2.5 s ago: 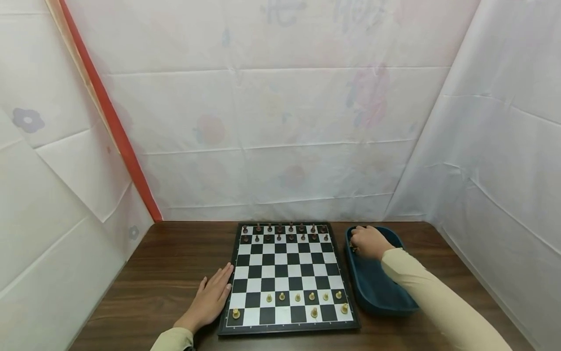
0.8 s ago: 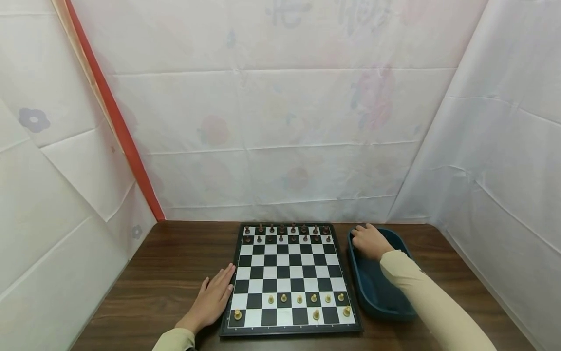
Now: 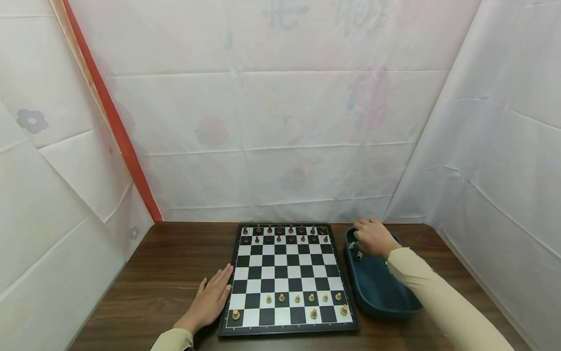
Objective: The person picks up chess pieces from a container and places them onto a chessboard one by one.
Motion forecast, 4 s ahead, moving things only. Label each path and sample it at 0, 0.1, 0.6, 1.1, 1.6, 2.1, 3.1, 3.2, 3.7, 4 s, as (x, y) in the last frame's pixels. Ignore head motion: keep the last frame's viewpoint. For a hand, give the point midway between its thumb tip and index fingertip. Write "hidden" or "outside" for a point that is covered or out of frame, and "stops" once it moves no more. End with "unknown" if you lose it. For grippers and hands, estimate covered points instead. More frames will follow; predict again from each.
tall gold chess king: hidden hidden hidden (335, 257) (317, 279) (305, 298) (298, 311) stops
right hand: (354, 242) (353, 242) (350, 243) (331, 257) (313, 279) (300, 297) (292, 312) (292, 312) (292, 311) (295, 304)

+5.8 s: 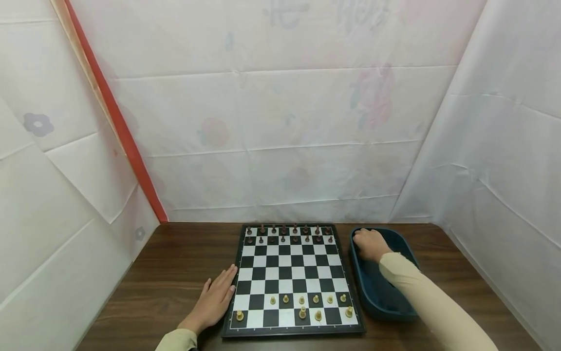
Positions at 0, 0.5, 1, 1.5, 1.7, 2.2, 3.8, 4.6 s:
small gold chess pawn: hidden hidden hidden hidden hidden hidden (356, 246) (336, 249)
right hand: (355, 251) (354, 249) (354, 248) (356, 249) (357, 251) (353, 252) (348, 245) (331, 249)

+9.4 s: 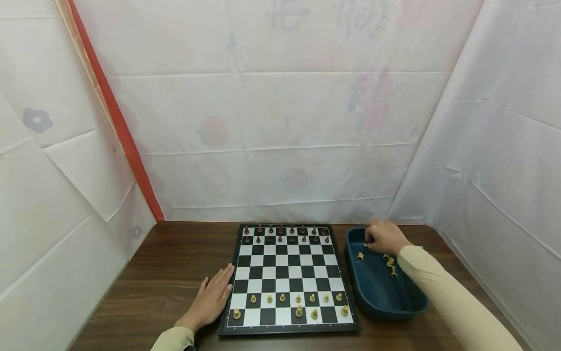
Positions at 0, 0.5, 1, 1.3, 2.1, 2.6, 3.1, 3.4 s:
small gold chess pawn: (367, 245) (367, 245) hidden hidden hidden hidden (324, 257) (304, 267)
right hand: (362, 246) (363, 248) (361, 250) (361, 248) (359, 249) (352, 245) (318, 260) (300, 270)

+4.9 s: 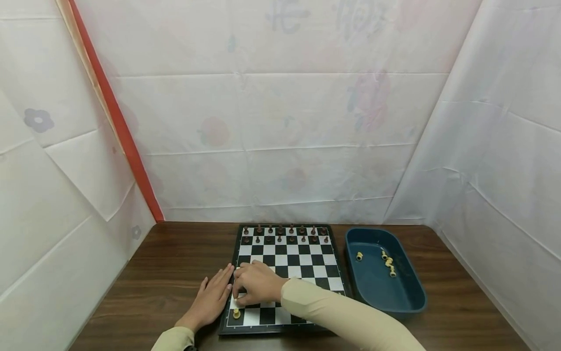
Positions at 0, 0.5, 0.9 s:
right hand: (228, 304) (232, 301) (242, 290)

